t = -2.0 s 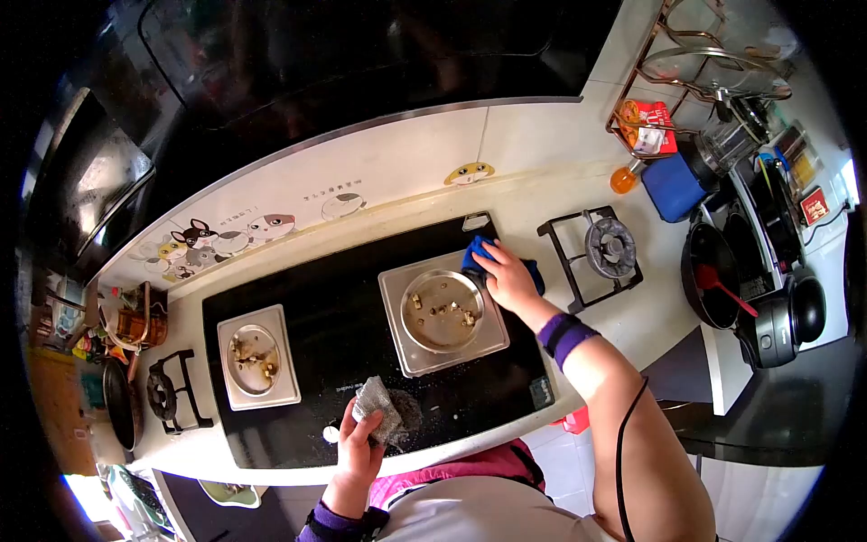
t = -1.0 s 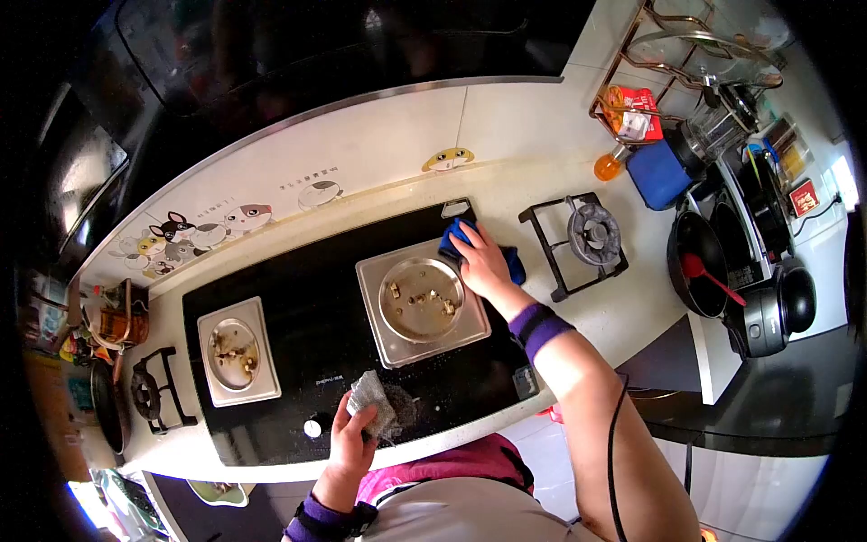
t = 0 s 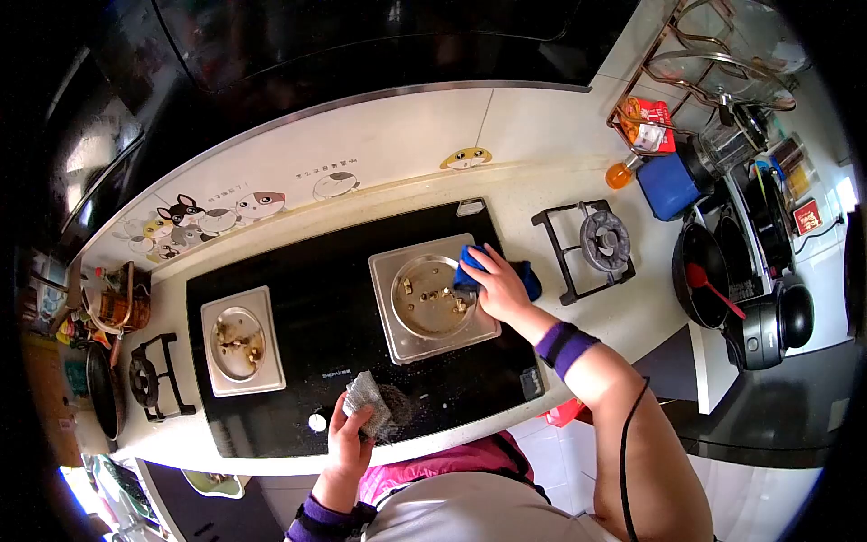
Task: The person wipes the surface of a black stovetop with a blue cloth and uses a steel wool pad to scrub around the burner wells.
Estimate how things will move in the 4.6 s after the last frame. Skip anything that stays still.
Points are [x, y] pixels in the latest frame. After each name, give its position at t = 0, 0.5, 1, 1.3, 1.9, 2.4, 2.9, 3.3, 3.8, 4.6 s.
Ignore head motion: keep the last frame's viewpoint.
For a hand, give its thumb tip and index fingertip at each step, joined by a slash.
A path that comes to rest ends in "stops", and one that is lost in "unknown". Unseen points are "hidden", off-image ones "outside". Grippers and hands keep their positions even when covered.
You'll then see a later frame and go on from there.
blue cloth: [488, 274] [494, 315] [494, 305] [456, 235] [347, 301] [396, 391] [449, 362] [482, 333] [423, 325] [408, 319]
steel wool and silver scouring pad: [374, 405] [382, 400] [359, 409] [353, 416] [334, 422] [334, 426] [338, 426] [355, 420] [364, 425] [335, 432]
left hand: [368, 410]/[362, 385] [375, 403]/[368, 381] [351, 414]/[346, 391] [344, 419]/[338, 397] [326, 426]/[322, 404] [327, 431]/[321, 407] [332, 430]/[326, 408] [351, 427]/[345, 404] [356, 429]/[351, 406] [326, 437]/[323, 414]
right hand: [482, 285]/[462, 264] [483, 338]/[474, 303] [484, 340]/[476, 305] [452, 253]/[430, 219] [354, 331]/[321, 315] [425, 408]/[393, 402] [443, 386]/[432, 357] [480, 340]/[468, 318] [394, 327]/[404, 303] [382, 328]/[389, 298]

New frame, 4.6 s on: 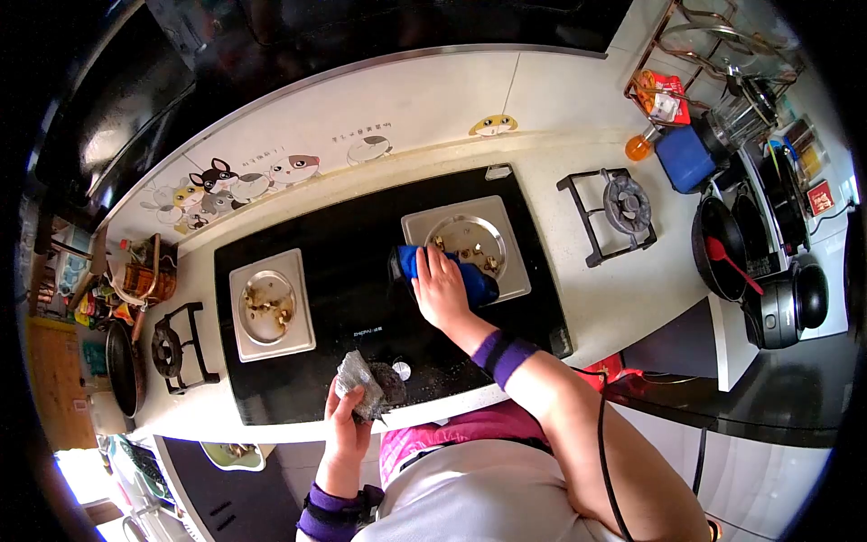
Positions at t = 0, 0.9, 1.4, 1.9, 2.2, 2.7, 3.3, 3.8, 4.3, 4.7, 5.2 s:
blue cloth: [442, 274] [522, 288] [462, 235] [482, 233] [483, 238] [497, 286] [504, 306] [498, 275] [482, 273] [518, 254] [485, 249]
steel wool and silver scouring pad: [367, 383] [371, 380] [372, 371] [356, 379] [378, 368] [388, 371] [351, 361] [372, 360] [374, 361] [370, 361] [365, 360]
left hand: [359, 388]/[355, 366] [363, 385]/[359, 361] [364, 376]/[359, 354] [348, 381]/[342, 360] [370, 372]/[362, 352] [380, 375]/[375, 354] [341, 365]/[337, 344] [359, 362]/[357, 340] [364, 363]/[361, 339] unknown
right hand: [416, 283]/[423, 253] [520, 270]/[520, 272] [448, 235]/[447, 237] [474, 234]/[461, 230] [465, 230]/[445, 226] [499, 277]/[504, 259] [504, 282]/[498, 273] [496, 244]/[496, 236] [482, 272]/[488, 272] [514, 220]/[510, 211] [477, 239]/[473, 241]

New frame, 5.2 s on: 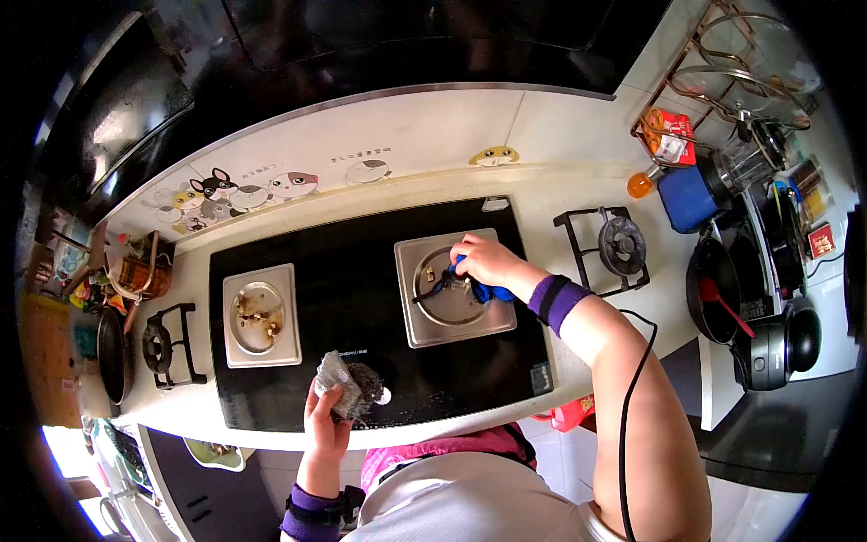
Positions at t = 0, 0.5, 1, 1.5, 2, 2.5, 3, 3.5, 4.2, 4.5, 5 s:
blue cloth: [474, 282] [492, 302] [507, 325] [470, 335] [451, 349] [448, 323] [412, 306] [440, 389] [432, 324] [412, 308] [419, 316]
steel wool and silver scouring pad: [347, 385] [342, 398] [346, 394] [348, 396] [348, 398] [351, 395] [359, 401] [362, 402] [349, 405] [342, 397] [343, 400]
left hand: [336, 388]/[334, 367] [331, 400]/[330, 379] [335, 396]/[334, 375] [338, 397]/[338, 374] [337, 402]/[336, 380] [340, 397]/[339, 374] [349, 402]/[348, 381] [351, 405]/[351, 382] [340, 406]/[339, 383] [333, 401]/[332, 378] [333, 404]/[332, 382]
right hand: [468, 272]/[463, 273] [493, 290]/[492, 290] [486, 315]/[491, 304] [476, 306]/[480, 290] [451, 340]/[449, 333] [438, 353]/[450, 310] [396, 311]/[402, 291] [437, 397]/[431, 385] [422, 310]/[430, 295] [398, 283]/[404, 273] [398, 323]/[386, 315]

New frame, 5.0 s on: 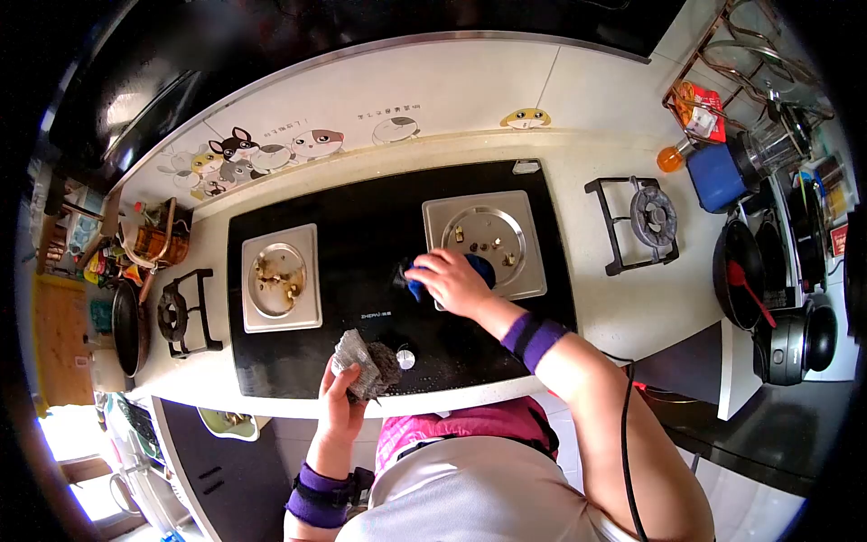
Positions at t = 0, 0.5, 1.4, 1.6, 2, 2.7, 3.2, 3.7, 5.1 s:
blue cloth: [447, 276] [513, 323] [505, 337] [443, 361] [345, 393] [284, 379] [370, 305] [291, 345] [242, 324]
steel wool and silver scouring pad: [364, 363] [365, 362] [300, 400] [277, 404] [248, 410] [239, 409] [228, 409] [227, 405] [208, 409]
left hand: [353, 366]/[353, 344] [354, 365]/[355, 341] [288, 401]/[295, 378] [264, 404]/[271, 382] [236, 410]/[245, 387] [227, 409]/[234, 388] [216, 407]/[221, 398] [217, 407]/[222, 390] [198, 409]/[201, 399]
right hand: [424, 283]/[412, 275] [524, 315]/[515, 295] [511, 340]/[520, 321] [443, 367]/[460, 355] [343, 388]/[363, 379] [290, 366]/[277, 348] [364, 324]/[380, 286] [296, 366]/[291, 341] [246, 324]/[237, 311]

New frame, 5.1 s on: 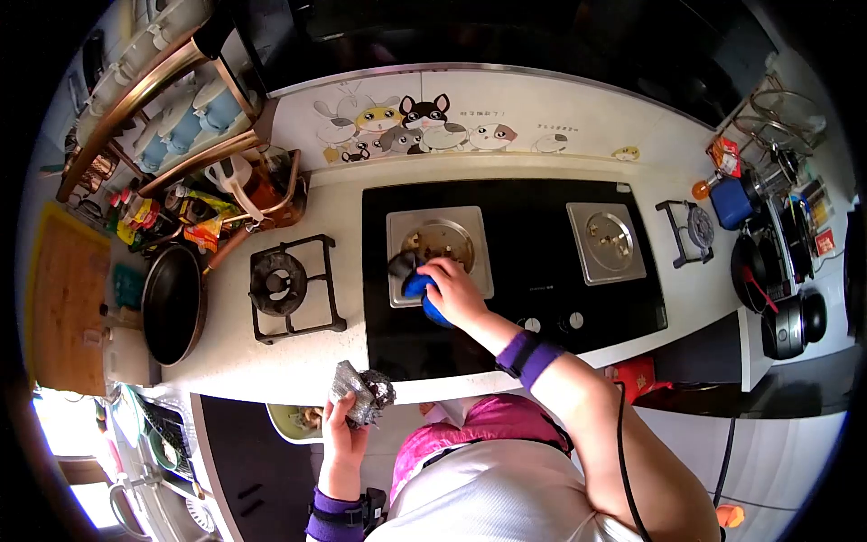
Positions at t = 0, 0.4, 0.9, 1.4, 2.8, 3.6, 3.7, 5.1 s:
blue cloth: [425, 287] [406, 264] [454, 286] [468, 267] [462, 245] [472, 289] [468, 298] [410, 294]
steel wool and silver scouring pad: [360, 393] [365, 381] [368, 372] [362, 379] [371, 360] [372, 367] [372, 369] [363, 378]
left hand: [347, 394]/[345, 381] [352, 382]/[349, 371] [358, 379]/[351, 362] [351, 385]/[346, 372] [361, 364]/[354, 350] [363, 370]/[356, 355] [361, 371]/[355, 357] [355, 384]/[349, 368]
right hand: [430, 287]/[422, 272] [405, 284]/[404, 259] [471, 286]/[459, 281] [473, 261]/[463, 258] [448, 236]/[440, 237] [462, 279]/[473, 277] [453, 285]/[467, 286] [410, 281]/[412, 256]

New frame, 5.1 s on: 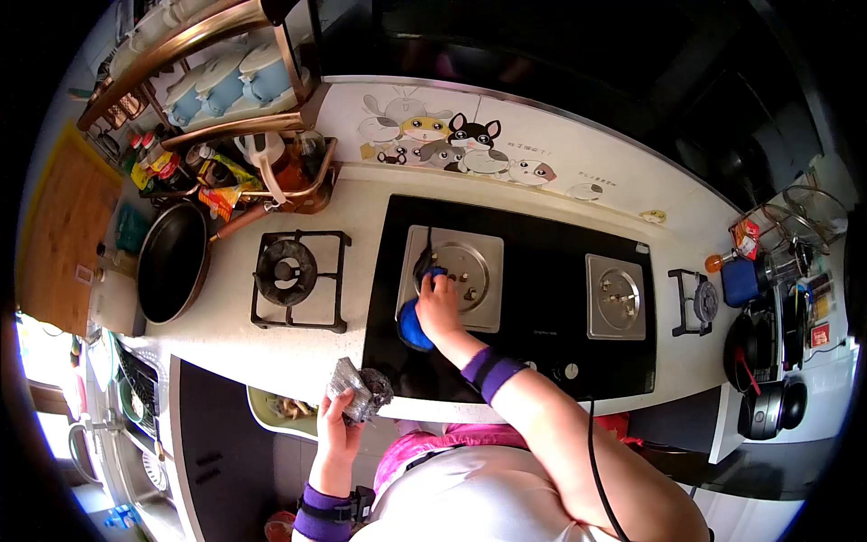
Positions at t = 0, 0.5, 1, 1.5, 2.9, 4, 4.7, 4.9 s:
blue cloth: [417, 312] [445, 283] [407, 271] [413, 305] [412, 274] [384, 367] [482, 373] [482, 365]
steel wool and silver scouring pad: [358, 389] [354, 388] [342, 400] [338, 398] [358, 380] [336, 419] [363, 405] [383, 387]
left hand: [348, 394]/[344, 376] [345, 390]/[341, 374] [330, 405]/[326, 389] [323, 400]/[323, 387] [347, 381]/[345, 362] [323, 421]/[323, 404] [353, 408]/[353, 388] [374, 387]/[373, 366]
right hand: [420, 299]/[427, 274] [455, 263]/[455, 248] [426, 254]/[434, 252] [411, 289]/[416, 283] [402, 290]/[394, 278] [368, 384]/[362, 359] [481, 381]/[482, 363] [460, 362]/[464, 341]

